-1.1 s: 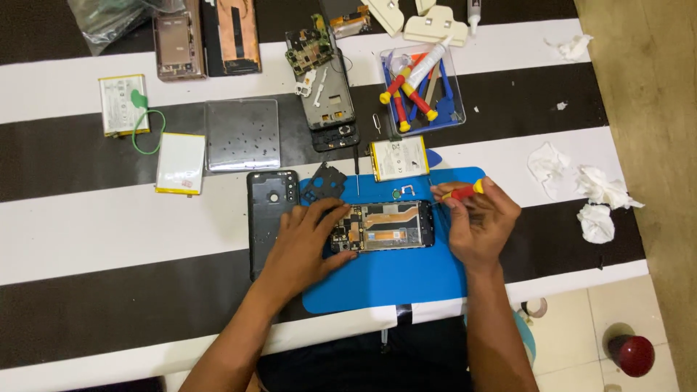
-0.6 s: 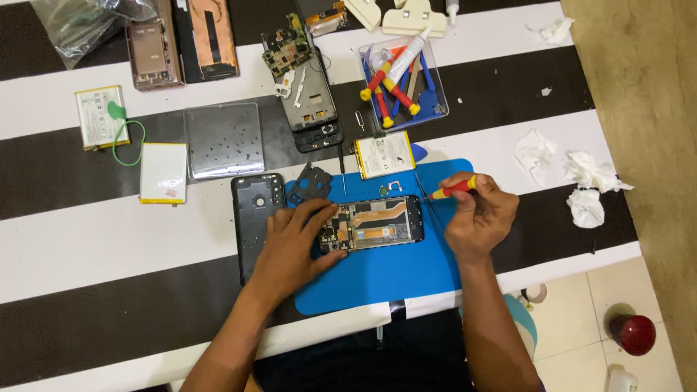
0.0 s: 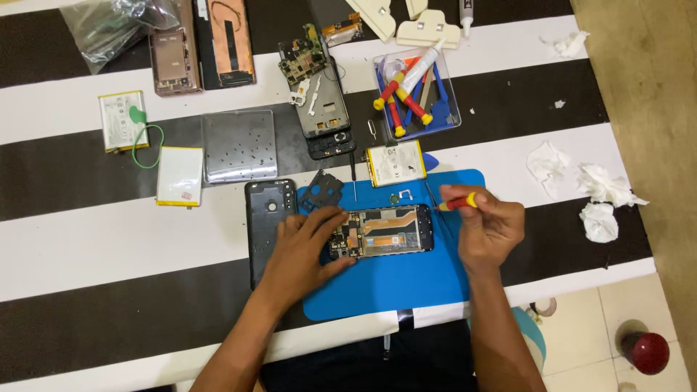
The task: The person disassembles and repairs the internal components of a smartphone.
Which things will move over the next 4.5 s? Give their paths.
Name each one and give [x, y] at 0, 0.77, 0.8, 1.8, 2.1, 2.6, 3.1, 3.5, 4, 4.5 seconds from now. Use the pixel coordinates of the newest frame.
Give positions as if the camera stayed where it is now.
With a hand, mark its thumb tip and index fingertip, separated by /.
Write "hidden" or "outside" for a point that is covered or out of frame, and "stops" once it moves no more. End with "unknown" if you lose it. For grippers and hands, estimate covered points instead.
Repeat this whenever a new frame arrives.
right hand: [464, 201]/[481, 195] [461, 201]/[482, 193] [462, 202]/[482, 194] [456, 199]/[483, 192] [450, 205]/[482, 194] [460, 201]/[491, 193] [462, 200]/[487, 192] [464, 201]/[488, 190] [450, 204]/[484, 188] [455, 200]/[485, 185]

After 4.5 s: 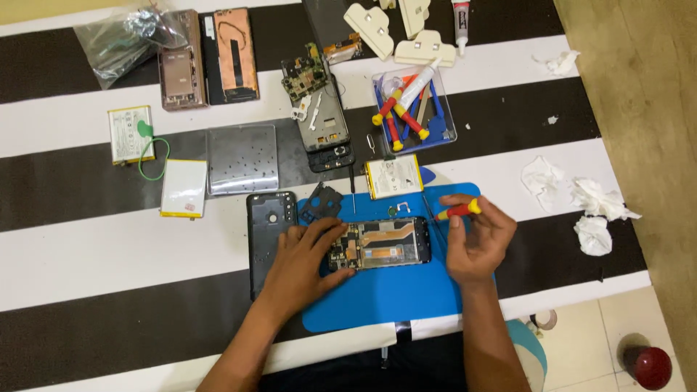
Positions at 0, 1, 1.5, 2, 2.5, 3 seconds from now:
red and yellow precision screwdriver: [456, 210] [463, 219] [464, 227] [457, 231] stops
right hand: [450, 214]/[478, 199] [463, 214]/[491, 203] [460, 223]/[491, 215] [453, 229]/[482, 223] [447, 232]/[476, 229] [448, 230]/[475, 227]

